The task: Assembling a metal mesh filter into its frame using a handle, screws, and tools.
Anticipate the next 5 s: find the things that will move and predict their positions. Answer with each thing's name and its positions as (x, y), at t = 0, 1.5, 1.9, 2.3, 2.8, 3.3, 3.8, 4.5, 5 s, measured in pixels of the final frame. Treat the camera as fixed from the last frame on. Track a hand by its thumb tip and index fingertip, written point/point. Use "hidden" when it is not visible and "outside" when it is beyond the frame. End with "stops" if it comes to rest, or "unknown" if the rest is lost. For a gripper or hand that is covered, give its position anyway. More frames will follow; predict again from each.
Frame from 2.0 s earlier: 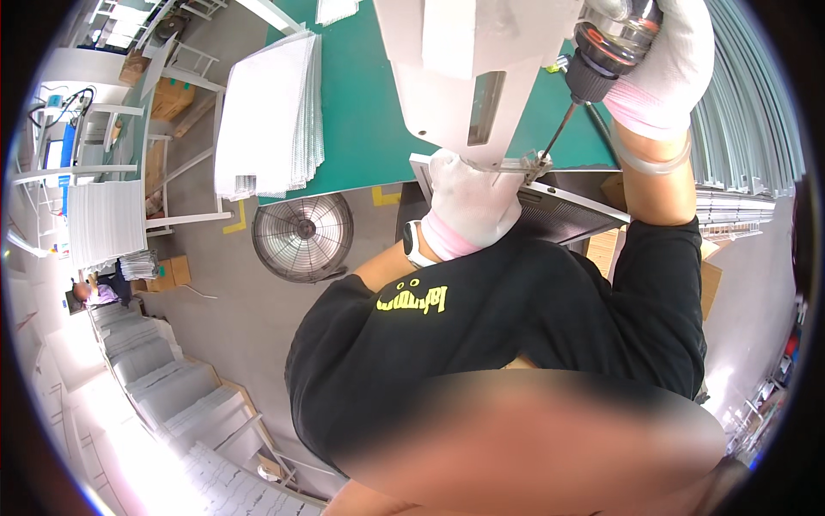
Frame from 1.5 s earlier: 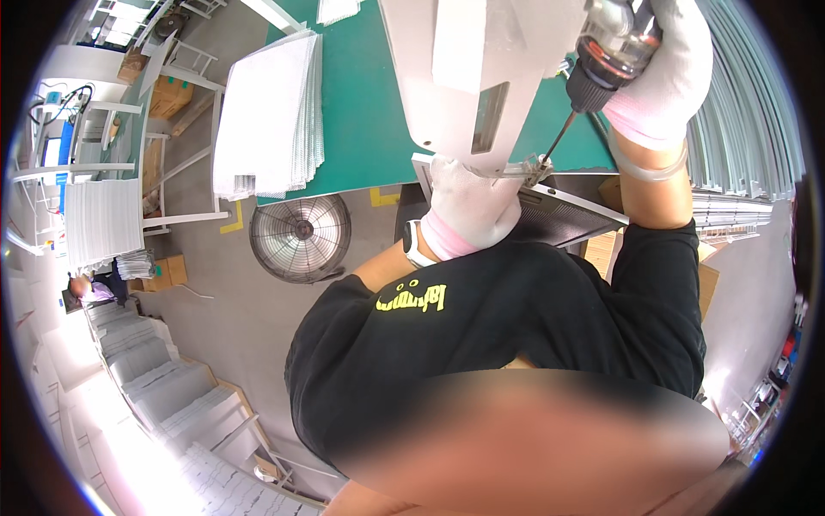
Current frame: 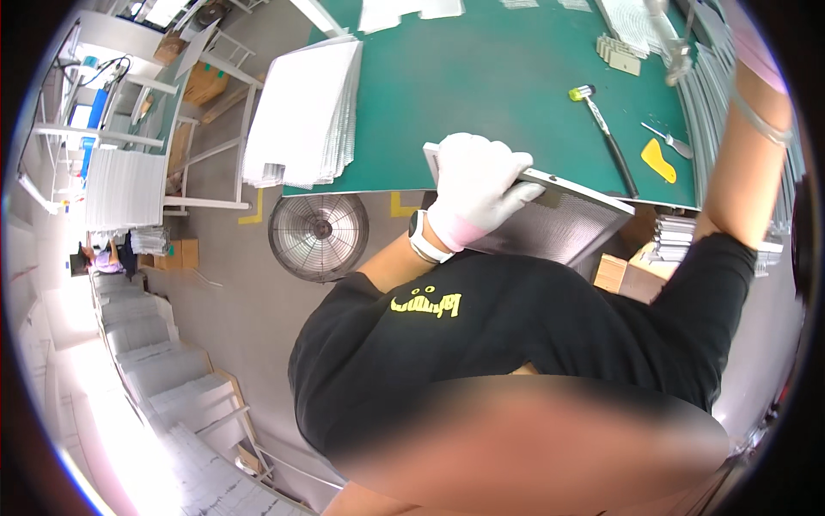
grey suspended press tool: (668, 39) (652, 16) stops
notched metal mesh sheet: (297, 114) (293, 115) (294, 117) (295, 116) (288, 106) (272, 112) (466, 106) (495, 99) (491, 111)
left hand: (535, 189)/(524, 164) (326, 174)/(283, 147) (312, 177)/(272, 149) (316, 174)/(274, 148) (296, 168)/(262, 150) (275, 166)/(251, 158) (496, 221)/(466, 161) (461, 149)/(417, 120) (466, 163)/(438, 131)

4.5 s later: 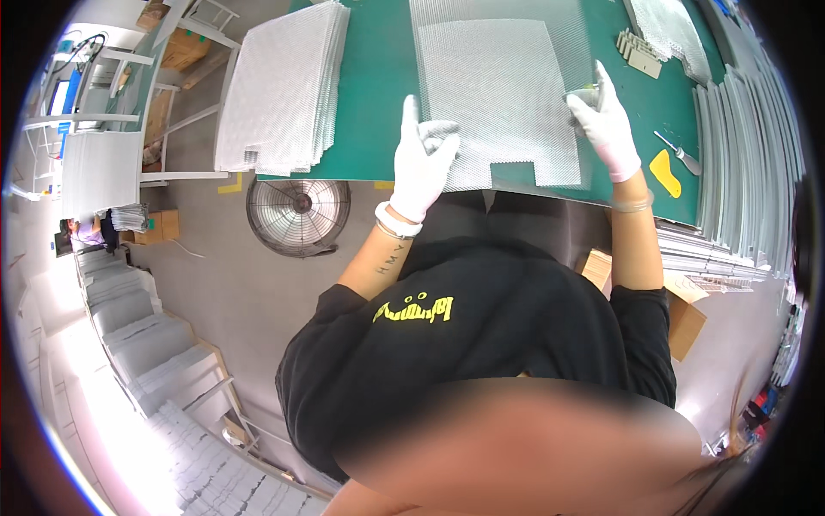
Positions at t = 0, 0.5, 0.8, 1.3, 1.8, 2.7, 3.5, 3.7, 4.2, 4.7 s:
notched metal mesh sheet: (503, 88) (495, 99) (496, 101) (495, 103) (496, 98) (485, 82) (485, 82) (485, 82) (485, 82) hidden
notched metal mesh sheet: hidden hidden hidden hidden hidden outside (410, 28) (466, 69) (486, 73) (483, 79)
left hand: (458, 139)/(409, 101) (462, 153)/(433, 115) (461, 152)/(436, 114) (460, 152)/(436, 114) (453, 143)/(445, 106) (436, 136)/(408, 90) (438, 103)/(426, 70) (433, 125)/(415, 89) (453, 126)/(422, 82) (452, 124)/(427, 87)
right hand: (570, 98)/(590, 66) (556, 104)/(582, 69) (555, 107)/(573, 76) (555, 107)/(565, 84) (554, 103)/(565, 90) outside (539, 121)/(585, 64) (566, 137)/(602, 88) (565, 133)/(591, 94) (554, 131)/(569, 99)

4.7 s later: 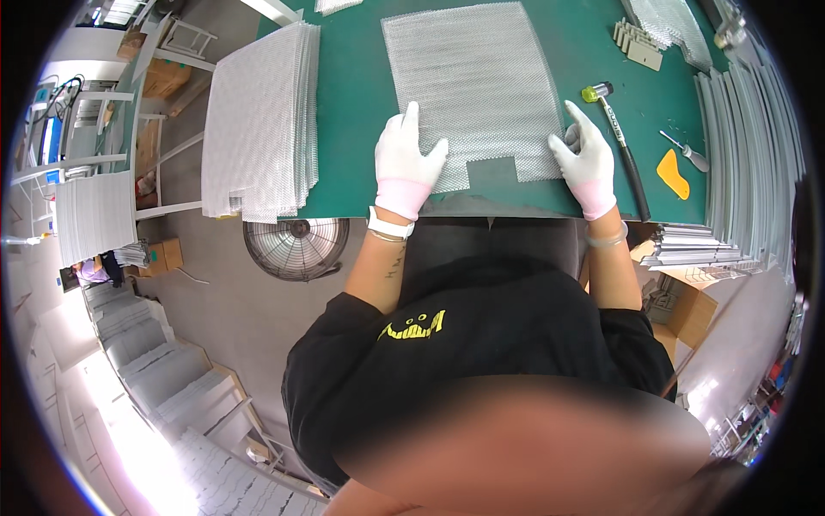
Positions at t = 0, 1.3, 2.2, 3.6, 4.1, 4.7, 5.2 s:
notched metal mesh sheet: (336, 5) outside (383, 18) (472, 92) stops
notched coarse metal mesh sheet: (670, 23) (670, 23) (670, 23) (670, 23) (675, 24) (655, 10) (445, 60)
left hand: (443, 143)/(412, 104) (454, 144)/(433, 114) (369, 141)/(342, 104) (431, 139)/(388, 104) (434, 135)/(425, 105) (482, 159)/(485, 114) (402, 141)/(352, 107)
right hand: (553, 140)/(567, 104) outside outside (548, 146)/(553, 120) (638, 6)/(642, 5) (657, 11)/outside (563, 164)/(590, 93)

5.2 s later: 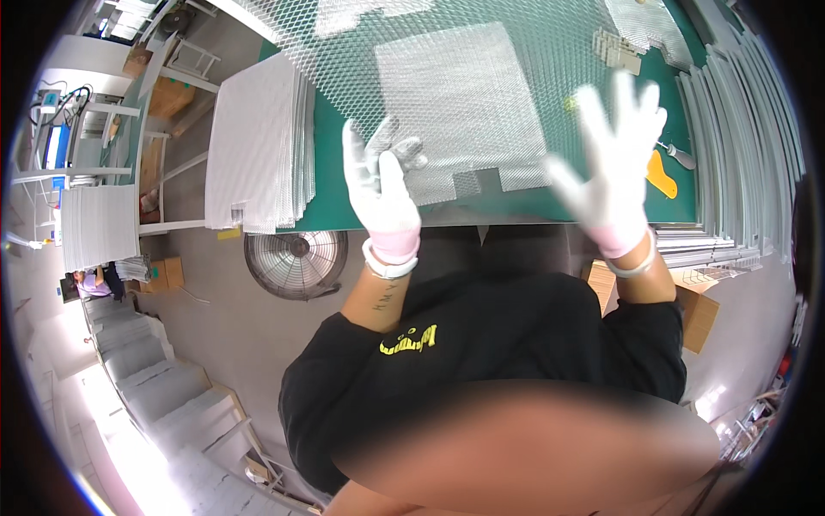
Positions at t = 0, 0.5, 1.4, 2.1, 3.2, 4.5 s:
notched coarse metal mesh sheet: (432, 77) (458, 104) (456, 107) (480, 152) (474, 176) (466, 169)
grey-green plastic handle: (624, 59) (624, 59) (624, 59) (629, 65) (493, 258) (475, 255)
left hand: (391, 154)/(346, 123) (442, 164)/(407, 124) (442, 166)/(412, 130) (447, 211)/(430, 173) (452, 241)/(470, 245) (464, 244)/(474, 255)
right hand: (544, 169)/(564, 98) (536, 146)/(556, 99) (530, 146)/(538, 119) (630, 71)/(632, 48) (500, 258)/(486, 248) (517, 292)/(507, 290)

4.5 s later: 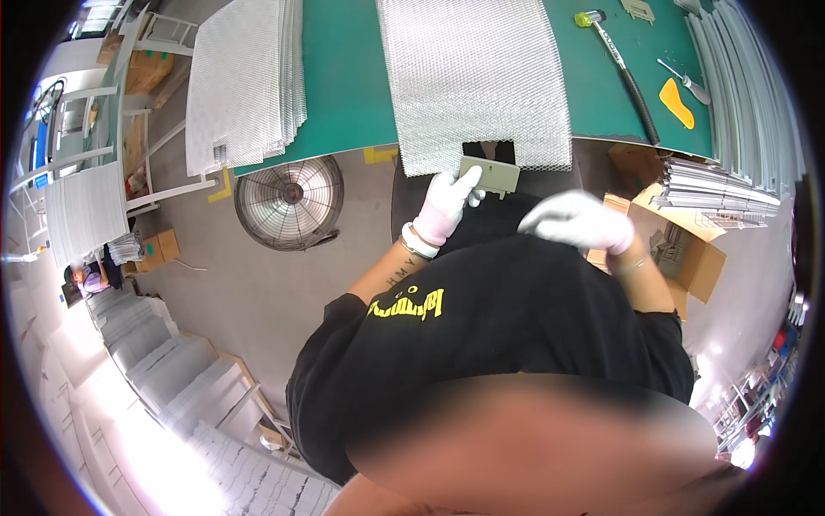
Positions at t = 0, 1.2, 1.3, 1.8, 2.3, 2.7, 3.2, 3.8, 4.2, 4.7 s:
notched coarse metal mesh sheet: (477, 80) (470, 81) (471, 81) (469, 81) (468, 83) (467, 80) (477, 79) (507, 101) stops
grey-green plastic handle: (490, 175) (485, 175) (486, 175) (483, 173) (482, 171) (484, 165) (498, 163) (562, 175) stops
left hand: (476, 167)/(486, 179) (470, 166)/(480, 179) (470, 165)/(481, 177) (466, 164)/(478, 173) (462, 164)/(479, 169) (465, 162)/(478, 165) (494, 128)/(508, 103) (558, 151)/(569, 107) (555, 159)/(567, 112) (555, 162)/(564, 115)
right hand: (541, 214)/(527, 214) (585, 111)/(585, 97) (559, 170)/(553, 173) (522, 157)/(510, 173) (519, 156)/(508, 170) (516, 154)/(511, 166) (506, 157)/(487, 170) (557, 166)/(546, 161) (563, 166)/(554, 160) (575, 164)/(557, 169)

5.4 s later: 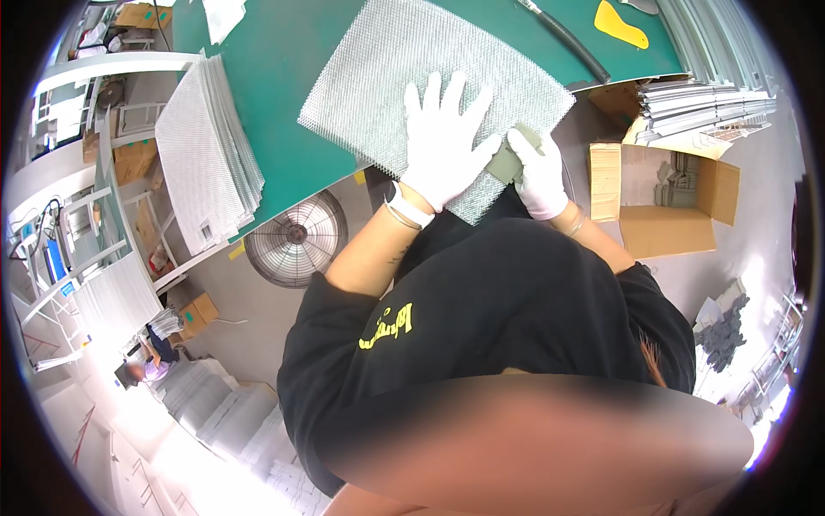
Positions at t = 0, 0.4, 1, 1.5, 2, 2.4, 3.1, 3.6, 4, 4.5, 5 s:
notched coarse metal mesh sheet: (434, 101) (435, 104) (436, 104) (437, 103) (437, 101) (433, 82) (434, 60) (444, 90) (444, 91) (443, 94) (435, 68)
grey-green plastic handle: (513, 154) (513, 155) (512, 157) (511, 158) (511, 157) (493, 142) (491, 122) (513, 148) (514, 147) (518, 150) (479, 134)
right hand: (511, 136)/(511, 123) (514, 136)/(512, 126) (513, 141)/(512, 128) (514, 142)/(509, 132) (517, 141)/(511, 129) (507, 117)/(499, 104) (491, 118)/(475, 136) (525, 118)/(505, 123) (525, 122)/(517, 121) (526, 122)/(520, 113) (487, 153)/(479, 170)

